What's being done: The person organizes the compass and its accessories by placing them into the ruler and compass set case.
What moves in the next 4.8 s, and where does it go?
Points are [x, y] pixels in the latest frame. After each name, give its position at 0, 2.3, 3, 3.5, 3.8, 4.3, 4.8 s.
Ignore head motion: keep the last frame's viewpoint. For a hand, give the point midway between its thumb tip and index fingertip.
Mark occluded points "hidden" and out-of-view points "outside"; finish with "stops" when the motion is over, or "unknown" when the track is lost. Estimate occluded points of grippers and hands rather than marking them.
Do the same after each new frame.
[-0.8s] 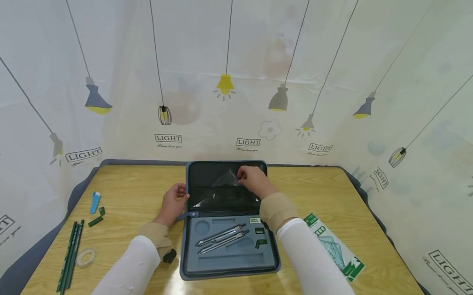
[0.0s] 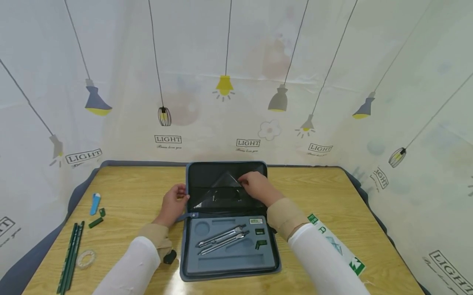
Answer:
green and white ruler set packet: [336, 245] [328, 235] [308, 207] [285, 194] [263, 180] [231, 173] [221, 175]
right hand: [242, 180] [332, 227] [313, 198] [289, 183] [270, 173] [240, 165] [226, 166]

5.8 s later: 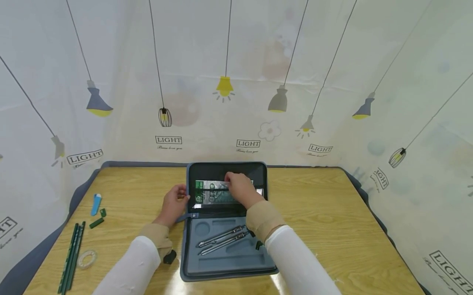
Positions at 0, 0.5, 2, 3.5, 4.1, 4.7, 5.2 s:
blue utility knife: [96, 205] [96, 205] [96, 205] [100, 199] [105, 204] [120, 189] [155, 194]
left hand: [191, 189] [191, 189] [191, 189] [109, 206] [109, 205] [125, 182] [160, 188]
right hand: [228, 180] [229, 184] [265, 195] stops

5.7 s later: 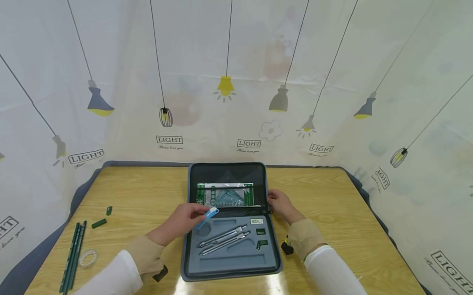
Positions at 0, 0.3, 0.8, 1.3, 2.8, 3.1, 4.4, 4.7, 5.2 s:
blue utility knife: [208, 217] [225, 229] [244, 241] [245, 244] [240, 246] stops
long green lead case: [99, 223] [99, 223] [99, 223] [99, 223] [99, 223] hidden [126, 208] [156, 206] [195, 214]
left hand: [210, 210] [228, 222] [243, 235] [244, 236] [164, 203] [117, 209] [133, 206] [164, 204] [201, 211]

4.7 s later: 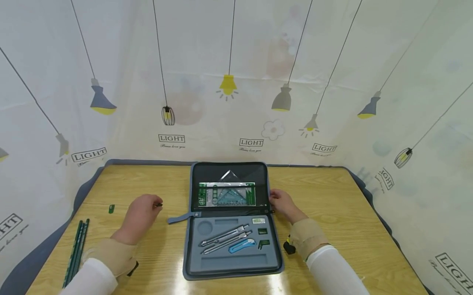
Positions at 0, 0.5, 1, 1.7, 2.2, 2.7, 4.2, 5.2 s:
long green lead case: [158, 205] [197, 213] [222, 220] [224, 220] [223, 221] stops
left hand: [166, 203] [203, 210] [227, 217] [229, 216] [225, 215] [225, 215] [217, 211] [121, 210]

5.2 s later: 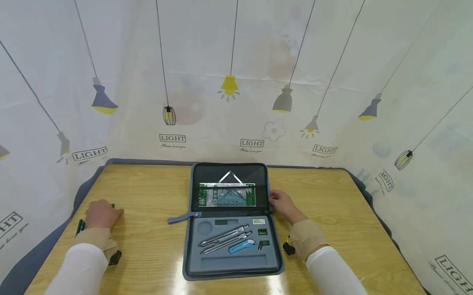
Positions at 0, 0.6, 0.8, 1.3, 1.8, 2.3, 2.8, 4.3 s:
small green cap-like piece: [113, 206] [116, 207] [116, 207] [140, 198] [170, 199] [200, 206] [229, 218] hidden
left hand: [121, 209] [119, 210] [120, 209] [146, 197] [175, 196] [203, 205] [232, 215] [235, 222]

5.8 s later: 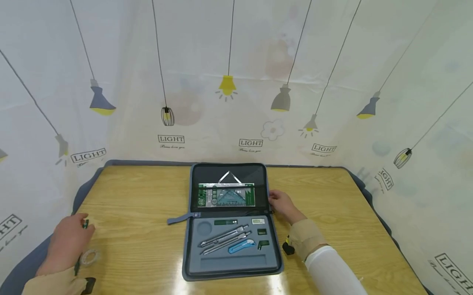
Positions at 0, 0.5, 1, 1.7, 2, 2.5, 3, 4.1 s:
green pencil: hidden [73, 251] [77, 246] [81, 239] [93, 227] [143, 217] [193, 221] [237, 258]
left hand: [102, 215] [80, 254] unknown

